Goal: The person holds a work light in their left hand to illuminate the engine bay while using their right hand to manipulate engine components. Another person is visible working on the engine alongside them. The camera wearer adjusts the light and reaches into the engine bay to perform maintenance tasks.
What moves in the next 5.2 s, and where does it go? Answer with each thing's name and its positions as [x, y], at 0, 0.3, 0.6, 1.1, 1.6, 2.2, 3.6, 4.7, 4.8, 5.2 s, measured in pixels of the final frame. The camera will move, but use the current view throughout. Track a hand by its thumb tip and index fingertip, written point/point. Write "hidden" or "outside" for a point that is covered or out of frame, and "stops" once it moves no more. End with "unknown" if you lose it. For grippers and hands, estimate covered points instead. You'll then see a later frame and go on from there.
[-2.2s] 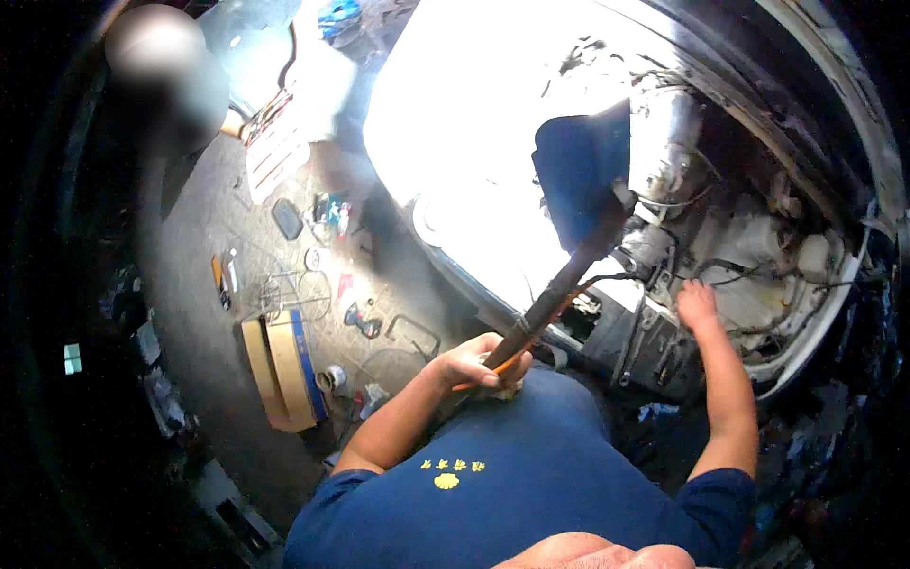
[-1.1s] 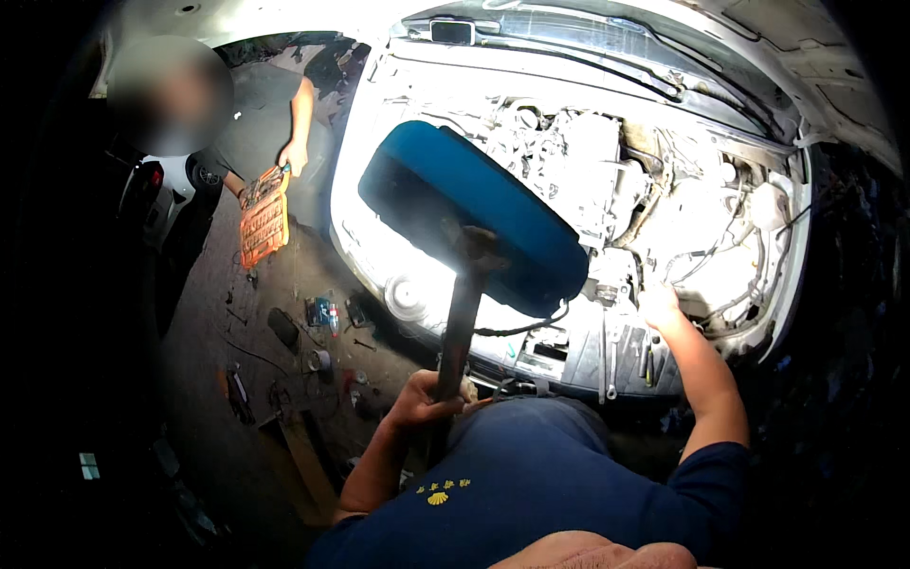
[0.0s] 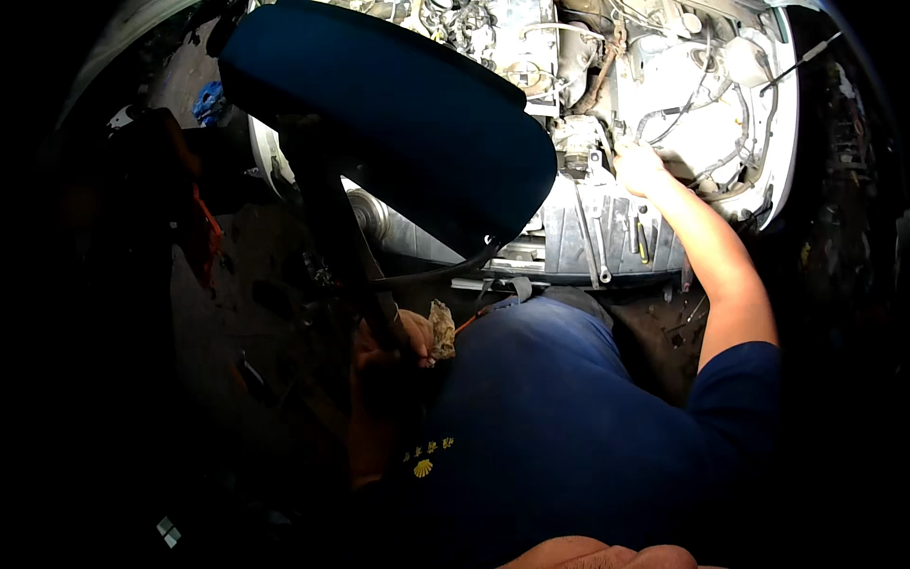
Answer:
blue work light on a pole: [348, 149] [375, 167] [371, 162] [319, 167] [348, 170] [358, 150] [366, 150] [441, 121] [444, 120] [420, 137]
crumpled dirty rag: [441, 330] [445, 340] [445, 331] [431, 332] [439, 332] [442, 318] [444, 321] [458, 310] [459, 309] [448, 318]
left hand: [394, 362]/[421, 356] [395, 362]/[421, 357] [399, 358]/[424, 353] [380, 355]/[406, 349] [393, 353]/[416, 347] [395, 337]/[419, 333] [400, 336]/[421, 333] [413, 316]/[433, 318] [414, 315]/[434, 317] [409, 326]/[427, 324]
right hand: [621, 176]/[626, 172] [618, 174]/[621, 161] [620, 174]/[621, 160] [617, 178]/[619, 165] [619, 177]/[621, 165] [621, 183]/[624, 171] [620, 183]/[623, 172] [683, 234]/[695, 225] [684, 230]/[697, 221] [703, 221]/[709, 207]

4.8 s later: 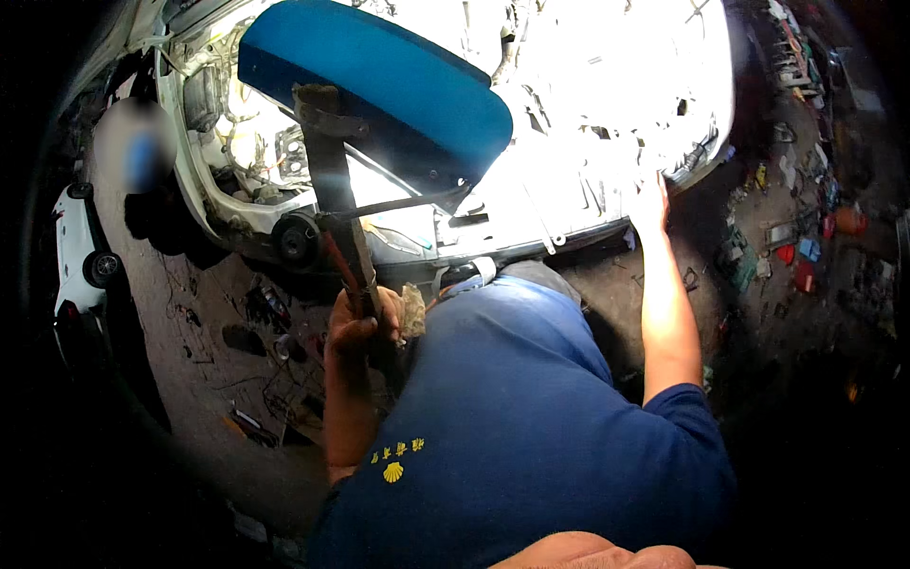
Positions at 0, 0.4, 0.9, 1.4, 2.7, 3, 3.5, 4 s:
blue work light on a pole: [353, 121] [332, 144] [281, 157] [301, 145] [305, 159] [274, 179] [347, 169] [328, 182]
crumpled dirty rag: [412, 312] [404, 323] [387, 318] [389, 310] [384, 315] [378, 315] [402, 312] [396, 312]
metal ratchet wrench: [630, 225] [623, 220] [595, 209] hidden hidden [626, 205] stops
left hand: [368, 329]/[390, 326] [366, 342]/[386, 334] [348, 336]/[371, 328] [351, 327]/[374, 322] [349, 331]/[373, 323] [340, 337]/[362, 330] [390, 329]/[395, 323] [386, 333]/[388, 324]
right hand: [629, 176]/[641, 164] [647, 162]/[651, 147] [617, 142]/[605, 151] [577, 146]/[586, 134] [563, 137]/[568, 131] [556, 143]/[561, 138] [569, 144]/[559, 131] [574, 138]/[567, 129]

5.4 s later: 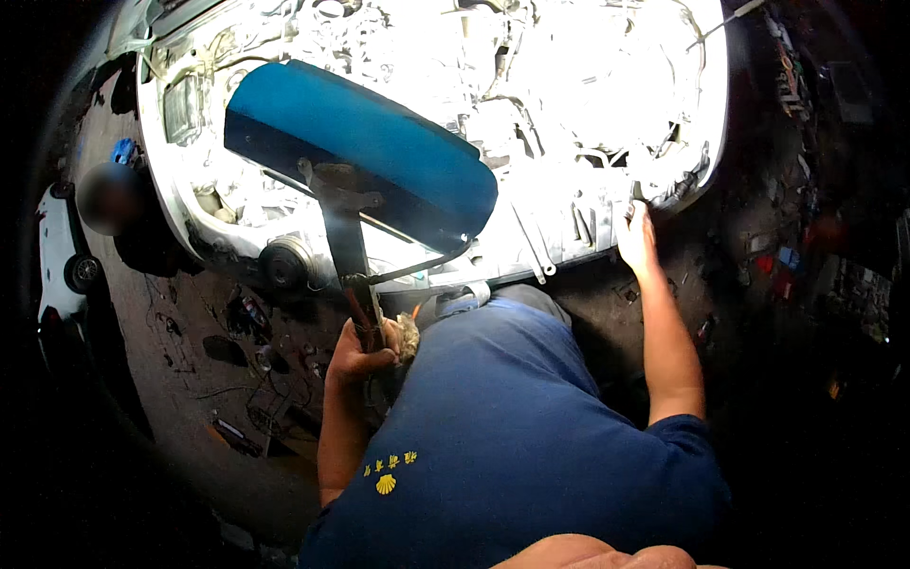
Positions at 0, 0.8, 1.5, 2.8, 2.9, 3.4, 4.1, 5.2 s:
blue work light on a pole: [350, 178] [329, 145] [350, 153] [286, 162] [289, 162] [306, 151] [322, 136] [276, 102]
crumpled dirty rag: [407, 336] [400, 329] [412, 327] hidden hidden hidden [388, 250] [388, 250]
small silver socket: hidden hidden [445, 283] outside outside outside hidden hidden
left hand: [392, 357]/[391, 347] [382, 336]/[378, 335] [388, 334]/[392, 328] [343, 316]/[345, 313] [344, 312]/[346, 310] [350, 307]/[350, 303] [377, 308]/[378, 310] [384, 320]/[370, 321]
right hand: [617, 211]/[630, 201] [585, 211]/[592, 199] [472, 281]/[466, 269] outside outside outside [452, 186]/[447, 186] [392, 349]/[386, 332]

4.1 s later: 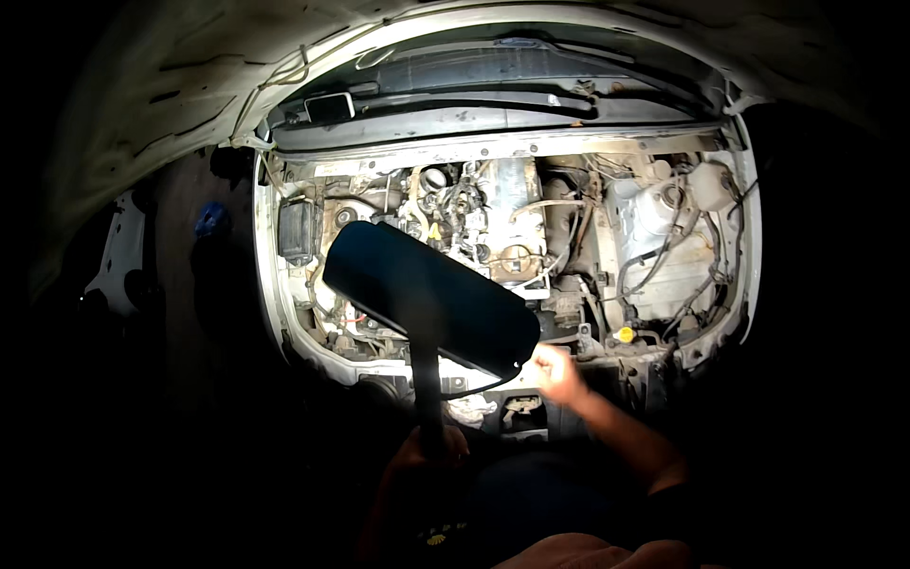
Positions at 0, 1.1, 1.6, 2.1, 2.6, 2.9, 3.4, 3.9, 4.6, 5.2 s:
blue work light on a pole: [425, 313] [395, 283] [374, 319] [367, 312] [345, 319] [345, 328] [359, 330] [362, 311] [338, 318] [340, 320]
left hand: [455, 458]/[454, 458] [457, 466]/[445, 465] [429, 483]/[422, 488] [432, 474]/[426, 485] [422, 470]/[415, 478] [425, 469]/[419, 478] [429, 463]/[423, 471] [423, 448]/[416, 454] [411, 445]/[406, 451] [413, 447]/[405, 454]
right hand: [526, 366]/[521, 365] [456, 489]/[452, 474] [562, 435]/[565, 425] [562, 426]/[563, 418] [562, 421]/[564, 416] [561, 425]/[562, 416] [553, 434]/[555, 426] [547, 436]/[549, 425] [496, 439]/[492, 428] [475, 431]/[465, 417]

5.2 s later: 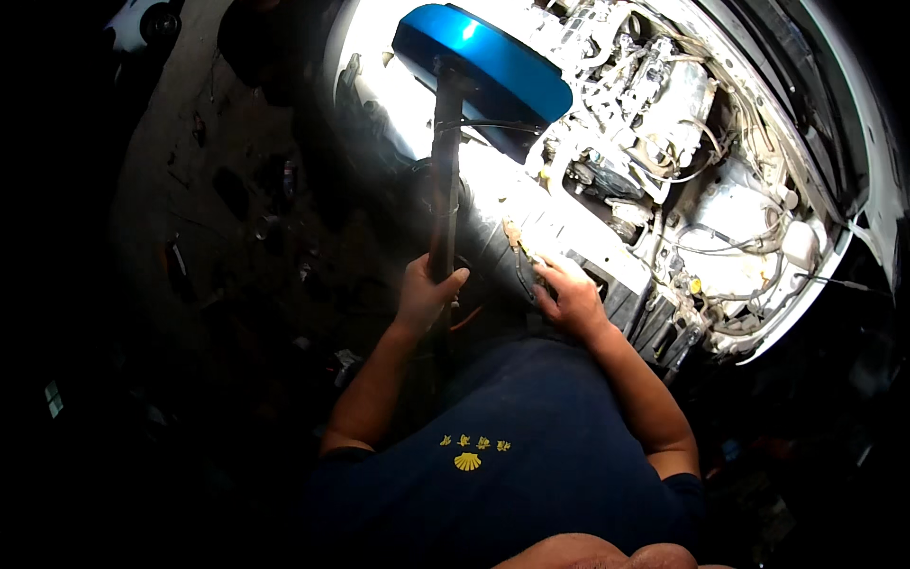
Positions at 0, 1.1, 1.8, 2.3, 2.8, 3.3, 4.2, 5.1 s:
blue work light on a pole: [469, 80] [435, 96] [437, 111] outside outside outside outside [605, 162]
left hand: [466, 272]/[450, 276] [437, 271]/[422, 280] [430, 350]/[414, 354] [382, 285]/[364, 301] [445, 196]/[423, 198] [498, 187]/[474, 180] [471, 168]/[456, 163] [523, 294]/[502, 287]
right hand: [540, 289]/[539, 268] [586, 240]/[585, 232] [642, 259]/[642, 247] [682, 202]/[682, 190] [743, 146]/[754, 141] [764, 128]/[794, 130] [772, 118]/[804, 126] [704, 306]/[713, 301]

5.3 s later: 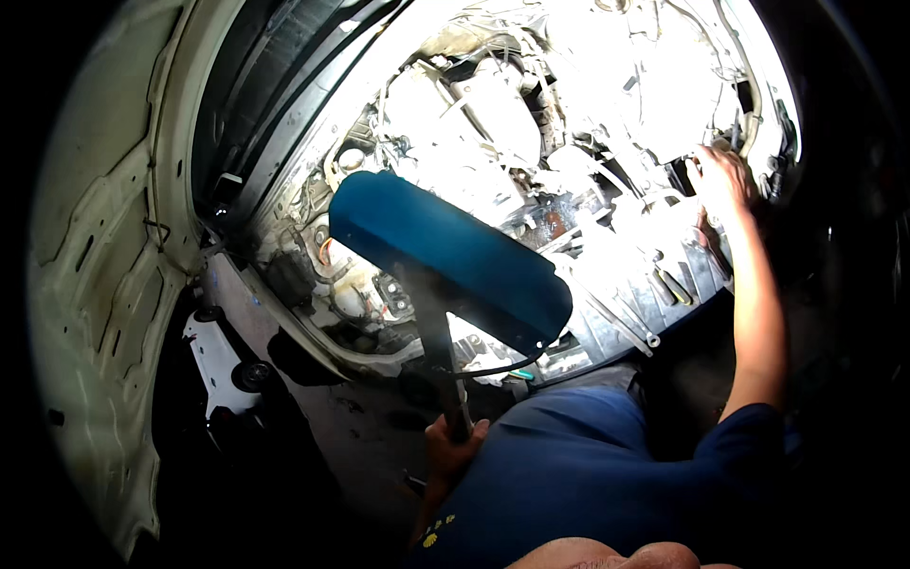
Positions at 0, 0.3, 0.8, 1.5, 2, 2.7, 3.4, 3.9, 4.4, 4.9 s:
blue work light on a pole: [438, 276] [438, 279] [461, 273] [497, 272] [555, 267] [532, 268] [529, 271] [534, 269] [522, 273] [459, 284]
left hand: [482, 422]/[469, 429] [494, 433]/[479, 442] [513, 434]/[496, 446] [525, 434]/[508, 442] [538, 429]/[518, 437] [537, 435]/[518, 443] [536, 437]/[519, 443] [536, 436]/[520, 441] [534, 438]/[517, 447] [508, 446]/[498, 454]
right hand: [693, 161]/[695, 149] [687, 158]/[688, 152] [684, 164]/[684, 154] [681, 158]/[683, 151] [681, 157]/[681, 151] [675, 167]/[674, 144] [680, 168]/[680, 149] [682, 161]/[682, 154] [682, 162]/[682, 151] [677, 150]/[677, 140]

